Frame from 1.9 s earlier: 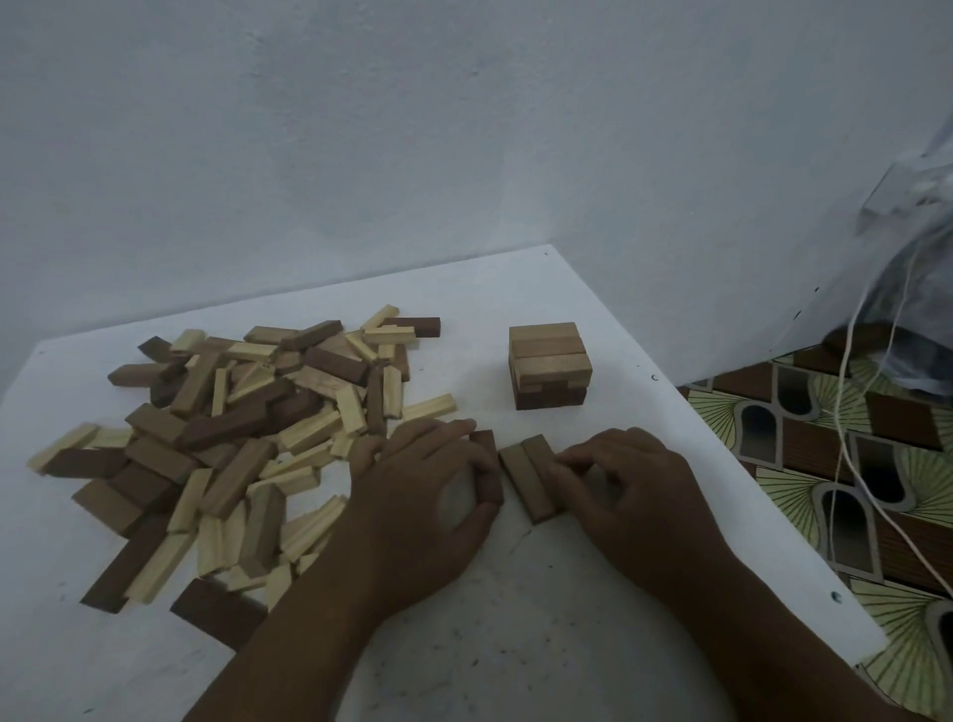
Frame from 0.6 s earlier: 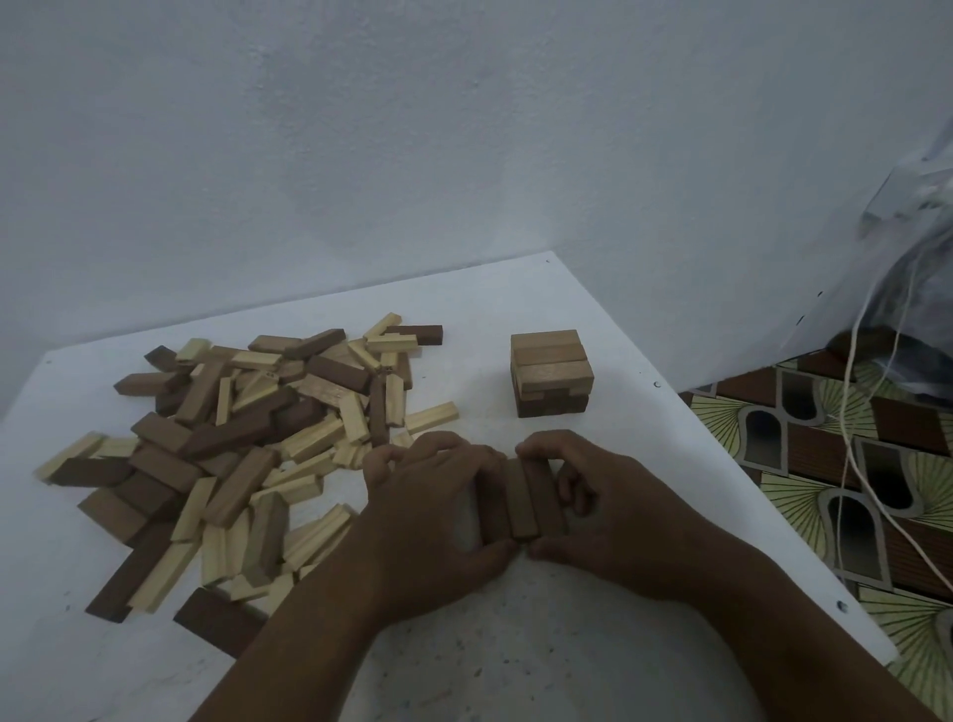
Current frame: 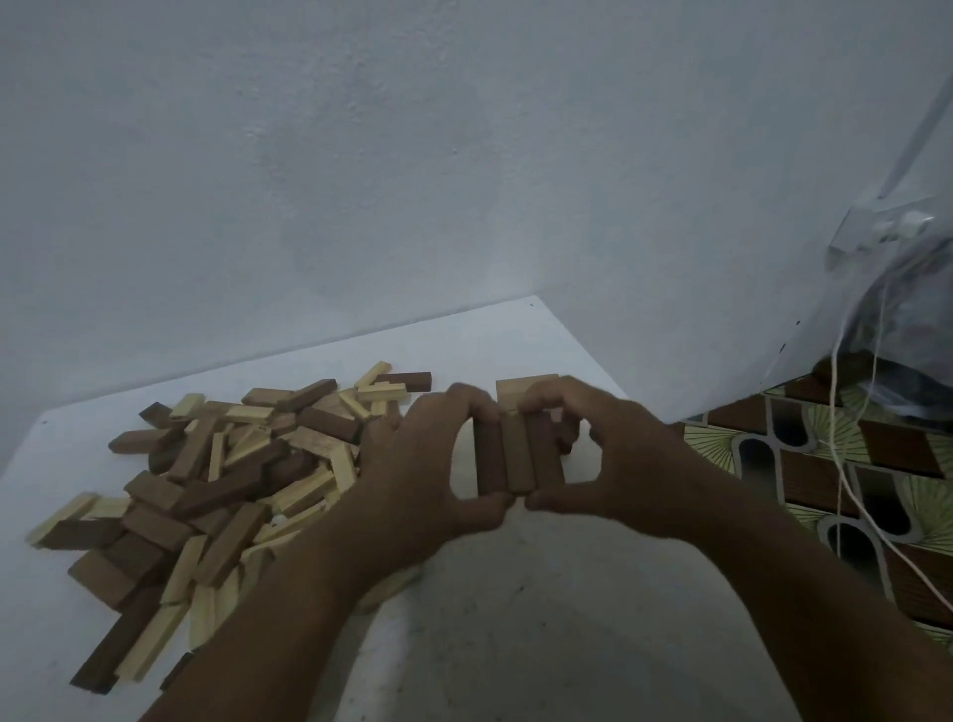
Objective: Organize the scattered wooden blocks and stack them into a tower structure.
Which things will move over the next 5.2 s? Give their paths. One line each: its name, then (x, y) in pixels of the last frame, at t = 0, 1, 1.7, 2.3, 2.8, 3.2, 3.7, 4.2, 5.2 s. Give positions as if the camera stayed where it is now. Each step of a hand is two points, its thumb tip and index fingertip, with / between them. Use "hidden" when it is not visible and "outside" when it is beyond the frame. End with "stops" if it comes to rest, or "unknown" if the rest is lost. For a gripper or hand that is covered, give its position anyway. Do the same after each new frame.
dark brown wooden block: (490, 454) (511, 397) stops
tan wooden block: (517, 453) (534, 395) stops
brown wooden block: (545, 450) (559, 389) stops
dark brown wooden block: (177, 671) (177, 671) (177, 671) (177, 671) outside (116, 671) (87, 630) (398, 526) (489, 544)
brown wooden block: (231, 542) (231, 542) (231, 542) (231, 542) (231, 542) (228, 544) (235, 528) (511, 506) (519, 540)
olive tan wooden block: (256, 572) (256, 572) (256, 572) (256, 572) (243, 595) (263, 537) (263, 522) (537, 506) (547, 534)
left hand: (516, 498)/(499, 424) (540, 425)/(523, 354) (445, 451)/(438, 370) (185, 620)/(211, 579) (186, 719)/(210, 661) (172, 661)/(154, 623) (140, 620)/(156, 578) (421, 538)/(419, 484) (472, 572)/(486, 521)
right hand: (526, 508)/(519, 410) (548, 423)/(536, 349) (489, 433)/(484, 368) (290, 597)/(265, 566) (257, 593)/(215, 602) (223, 571)/(188, 537) (212, 556)/(182, 527) (482, 526)/(500, 474) (520, 584)/(512, 526)

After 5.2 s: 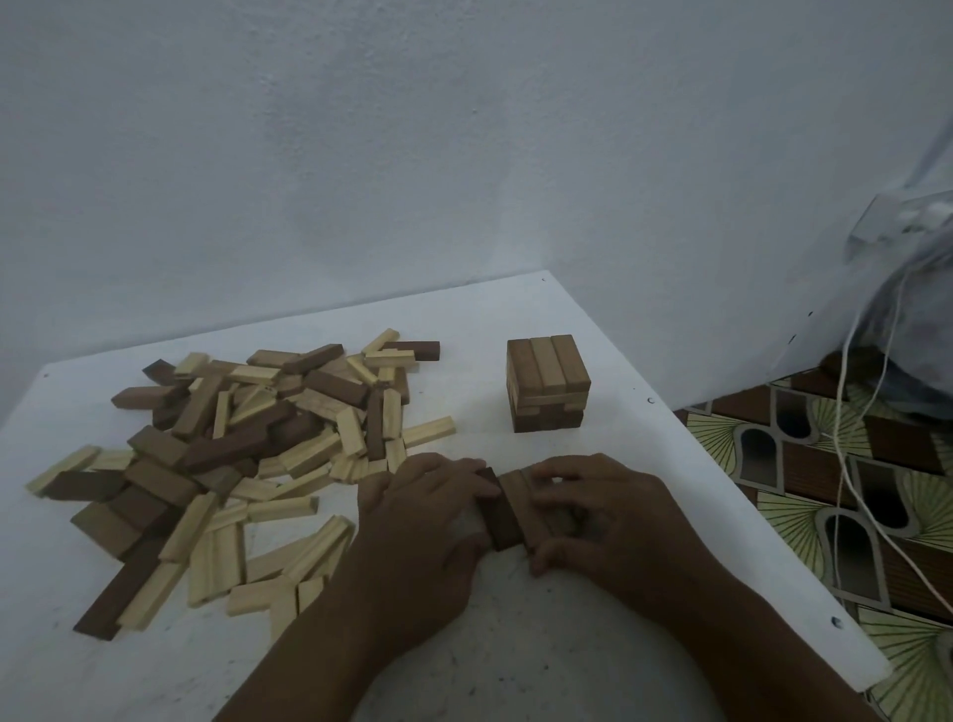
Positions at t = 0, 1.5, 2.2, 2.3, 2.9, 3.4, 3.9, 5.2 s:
dark brown wooden block: (497, 509) (499, 530) (516, 542) (518, 542) (521, 539) (531, 490) (558, 356) (552, 367)
brown wooden block: (526, 509) (518, 511) (518, 512) (520, 510) (522, 510) (527, 461) (554, 338) (548, 350)
olive tan wooden block: (555, 503) (542, 498) (517, 489) (518, 488) (516, 486) (525, 436) (552, 318) (545, 333)
left hand: (478, 538)/(493, 489) (483, 540)/(495, 508) (488, 563)/(490, 517) (489, 563)/(489, 517) (487, 564)/(489, 515) (510, 523)/(483, 432) (527, 373)/(501, 312) (508, 383)/(508, 343)
right hand: (528, 549)/(520, 495) (498, 561)/(517, 493) (519, 560)/(524, 487) (521, 557)/(524, 486) (532, 555)/(539, 495) (561, 510)/(579, 444) (589, 371)/(610, 312) (582, 369)/(594, 314)

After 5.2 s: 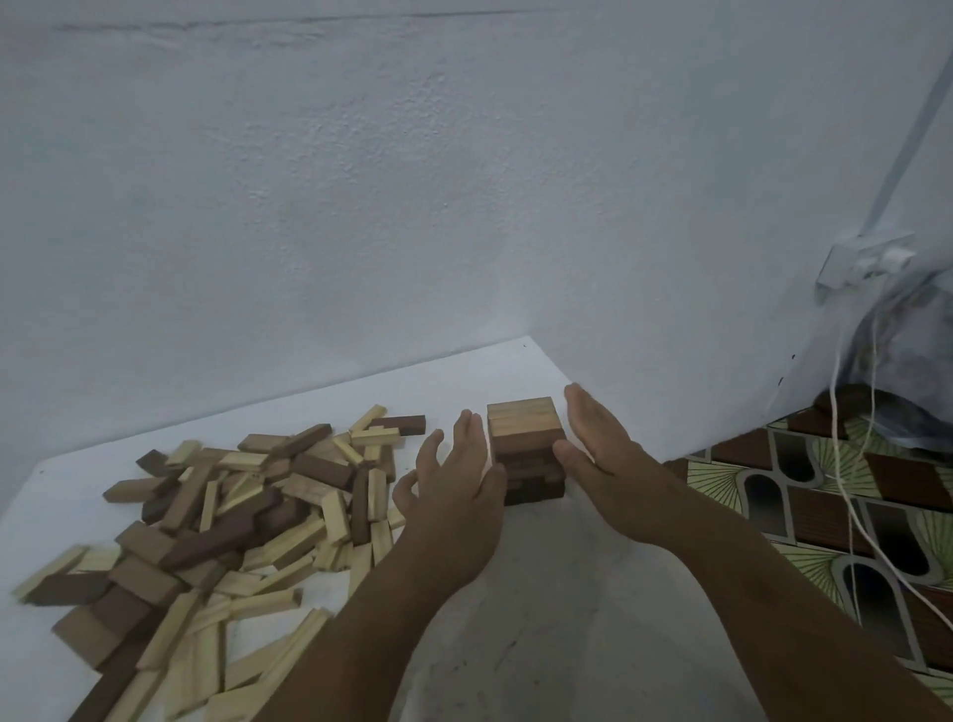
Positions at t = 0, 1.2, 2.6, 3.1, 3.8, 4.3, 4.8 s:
brown wooden block: (359, 503) (289, 466) hidden hidden (460, 583) (470, 597) (466, 595)
dark brown wooden block: (323, 472) (270, 472) (476, 583) (483, 592) (490, 583) stops
dark brown wooden block: (401, 426) (390, 431) (516, 566) (513, 572) (520, 577) stops
left hand: (487, 460)/(486, 418) (303, 473)/(283, 430) (467, 545)/(459, 561) (417, 570)/(466, 520) (463, 583)/(472, 520) (497, 650)/(487, 557) (486, 631)/(486, 561)
right hand: (558, 441)/(567, 385) (410, 454)/(392, 414) (501, 589)/(506, 562) (493, 610)/(501, 564) (490, 634)/(488, 578) (497, 630)/(492, 576) (502, 628)/(491, 578)

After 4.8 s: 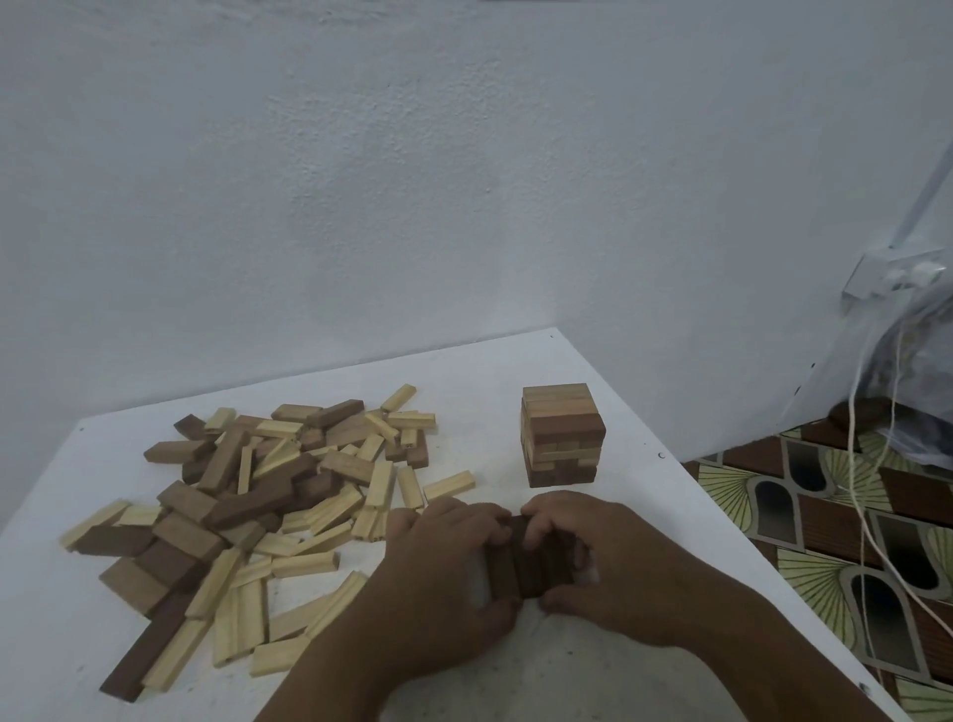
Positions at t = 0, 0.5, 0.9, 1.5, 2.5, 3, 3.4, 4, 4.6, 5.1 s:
brown wooden block: (502, 566) (507, 511) (540, 399) stops
dark brown wooden block: (529, 557) (536, 507) (567, 397) stops
dark brown wooden block: (557, 555) (566, 506) (592, 394) stops
dark brown wooden block: (250, 503) (250, 503) (250, 503) (250, 503) (257, 508) (201, 509) (177, 499) (192, 512) (476, 547) (494, 557)
dark brown wooden block: (314, 488) (314, 488) (314, 488) (314, 488) (314, 488) (314, 488) (314, 488) (303, 478) (526, 551) (536, 561)
tan wooden block: (348, 467) (348, 467) (348, 467) (348, 467) (348, 467) (336, 460) (322, 462) hidden hidden (563, 528)
left hand: (524, 599)/(520, 535) (530, 554)/(522, 474) (574, 436)/(552, 354) (566, 426)/(554, 348) (282, 522)/(294, 483) (231, 511)/(222, 466) (175, 501)/(179, 457) (216, 507)/(210, 457) (471, 522)/(484, 501) (477, 561)/(504, 532)
right hand: (536, 599)/(527, 550) (547, 557)/(549, 491) (585, 433)/(575, 363) (579, 431)/(568, 367) (379, 503)/(352, 486) (346, 468)/(310, 447) (326, 438)/(294, 414) (303, 493)/(288, 467) (524, 587)/(544, 586) (550, 540)/(563, 511)

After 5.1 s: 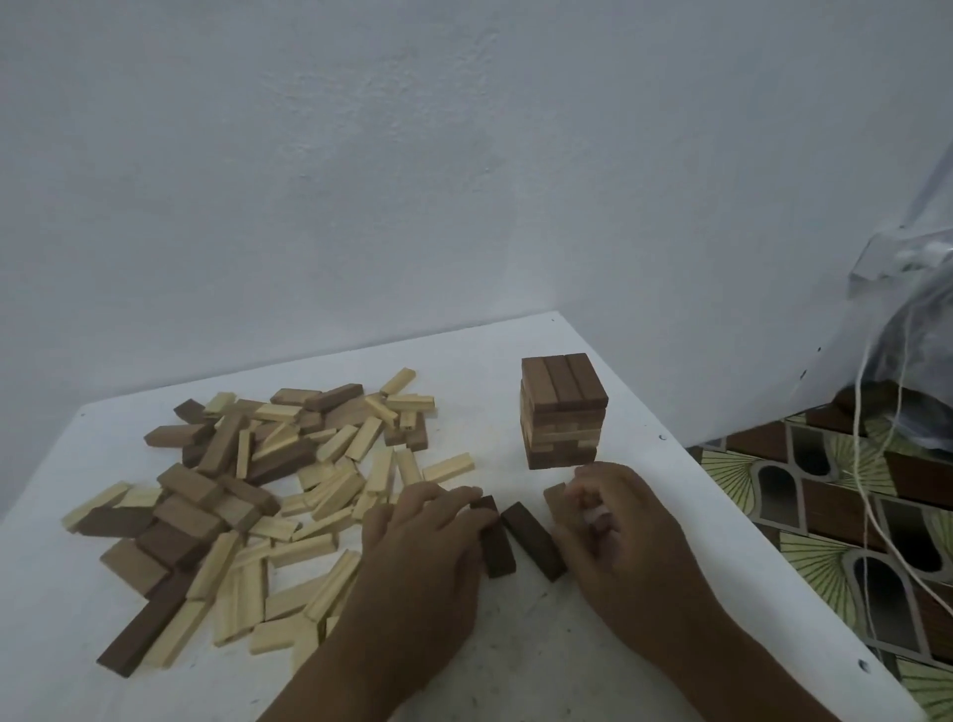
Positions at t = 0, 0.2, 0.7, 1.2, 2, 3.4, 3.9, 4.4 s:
dark brown wooden block: (493, 537) (499, 535) (505, 553) (504, 555) (514, 585) (574, 412) (572, 378) (569, 386)
dark brown wooden block: (535, 540) (535, 541) (527, 544) (527, 542) (517, 556) (568, 383) (566, 359) (563, 368)
tan wooden block: (563, 509) (560, 515) (547, 524) (549, 528) (515, 528) (563, 359) (561, 344) (557, 352)
left hand: (476, 541)/(503, 512) (500, 567)/(505, 512) (508, 583)/(516, 511) (507, 594)/(514, 524) (481, 599)/(501, 563) (533, 437)/(493, 360) (542, 393)/(515, 338) (545, 401)/(499, 331)
right hand: (549, 520)/(562, 491) (560, 534)/(559, 519) (540, 583)/(525, 545) (530, 588)/(527, 545) (522, 621)/(524, 540) (610, 433)/(639, 353) (603, 388)/(623, 332) (596, 384)/(606, 323)

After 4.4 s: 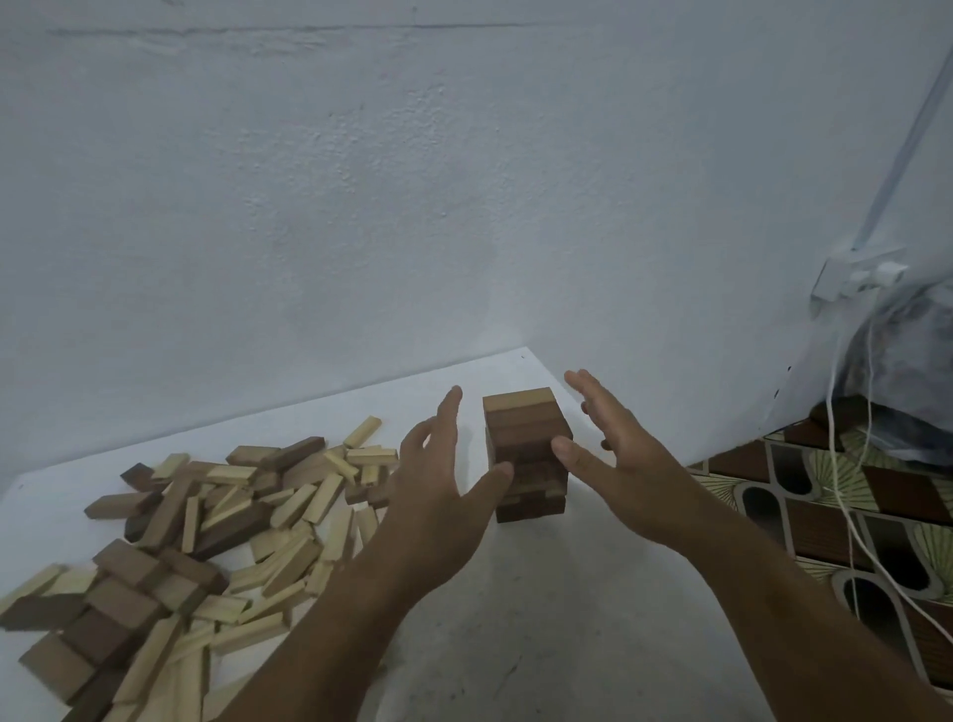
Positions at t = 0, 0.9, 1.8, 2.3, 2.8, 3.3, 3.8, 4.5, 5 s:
dark brown wooden block: (234, 529) (234, 529) (243, 541) (223, 530) (223, 528) (225, 528) (228, 530) (454, 642) (444, 619)
brown wooden block: hidden hidden hidden (221, 514) (223, 508) (225, 506) (217, 506) (476, 611) (477, 610)
reddish brown wooden block: hidden hidden hidden hidden hidden (344, 469) (364, 447) (549, 595) (509, 597)
left hand: (505, 454)/(456, 382) (384, 470)/(400, 443) (228, 553)/(248, 520) (229, 538)/(227, 504) (231, 538)/(226, 504) (231, 536)/(229, 502) (228, 543)/(239, 509) (423, 668)/(473, 629) (413, 636)/(436, 617)
right hand: (556, 435)/(566, 369) (463, 442)/(444, 393) (380, 493)/(382, 482) (362, 464)/(366, 468) (339, 463)/(363, 479) (352, 503)/(347, 483) (356, 454)/(349, 456) (528, 634)/(509, 586) (508, 649)/(493, 595)

